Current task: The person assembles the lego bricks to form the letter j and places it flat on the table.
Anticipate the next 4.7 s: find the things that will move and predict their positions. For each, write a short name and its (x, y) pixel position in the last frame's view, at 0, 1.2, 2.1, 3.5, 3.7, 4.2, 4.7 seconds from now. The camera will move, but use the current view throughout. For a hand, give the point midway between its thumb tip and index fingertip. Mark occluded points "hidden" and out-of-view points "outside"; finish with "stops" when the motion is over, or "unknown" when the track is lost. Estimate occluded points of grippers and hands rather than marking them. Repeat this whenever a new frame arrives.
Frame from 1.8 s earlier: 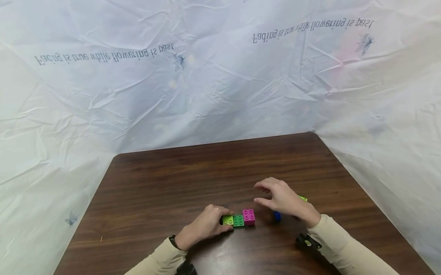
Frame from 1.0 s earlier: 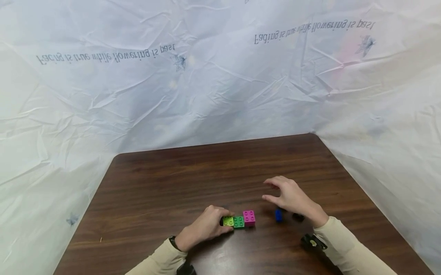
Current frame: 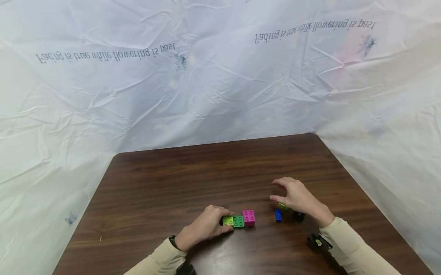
lime green square lego brick: (283, 205) (283, 205) (286, 202) (286, 201) (284, 199) (279, 197) (273, 196)
right hand: (274, 193) (283, 197) (283, 201) (284, 203) (282, 201) (277, 199) (269, 199)

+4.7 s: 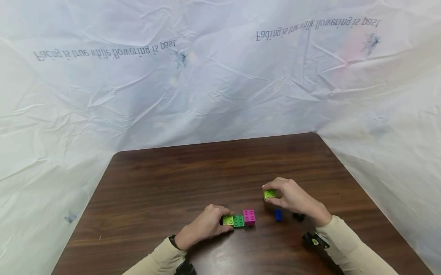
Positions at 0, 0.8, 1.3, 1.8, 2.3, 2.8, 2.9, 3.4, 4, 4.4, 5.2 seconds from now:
lime green square lego brick: (270, 196) (260, 199) (255, 205) (252, 208) (251, 211) (250, 212) stops
right hand: (267, 198) (257, 201) (252, 208) (250, 212) (248, 215) (246, 217) stops

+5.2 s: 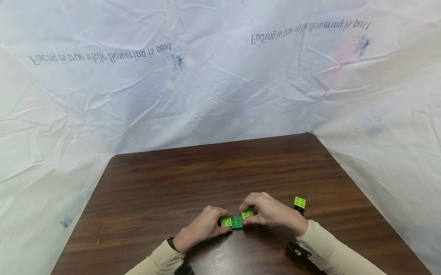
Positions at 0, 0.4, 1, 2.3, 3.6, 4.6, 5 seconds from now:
right hand: (244, 219) (244, 219) (244, 209) (275, 188) (286, 188) (294, 191) (293, 193)

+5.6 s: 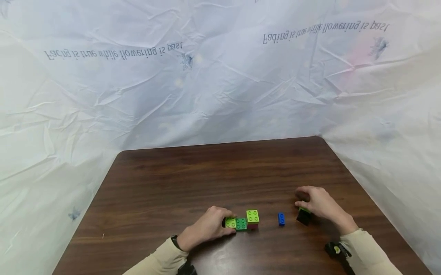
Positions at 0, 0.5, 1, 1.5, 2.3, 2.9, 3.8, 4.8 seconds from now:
lime green square lego brick: (305, 208) (305, 205) (306, 205) (306, 204) (297, 196) (287, 194) (271, 194) (257, 206)
right hand: (298, 200) (299, 205) (301, 206) (303, 207) (292, 197) (283, 198) (265, 198) (252, 212)

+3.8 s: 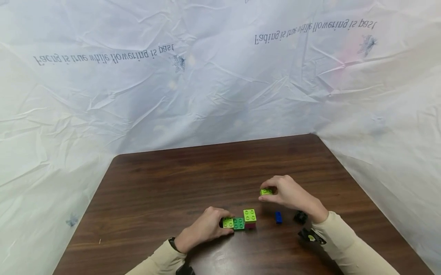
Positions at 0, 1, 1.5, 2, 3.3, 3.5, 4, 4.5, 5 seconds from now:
lime green square lego brick: (267, 193) (254, 206) (253, 209) (250, 210) stops
right hand: (261, 198) (249, 211) (247, 215) (244, 215) (244, 218) stops

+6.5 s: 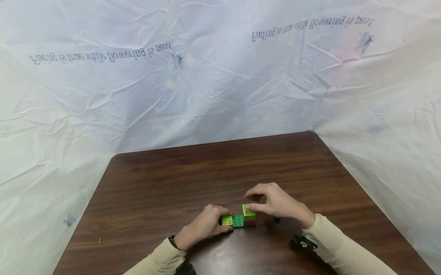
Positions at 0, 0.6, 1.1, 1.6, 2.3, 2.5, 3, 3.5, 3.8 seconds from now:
right hand: (246, 206) (263, 189) (280, 187) (289, 194) (292, 202) (294, 205) (293, 209) (294, 212) (294, 213)

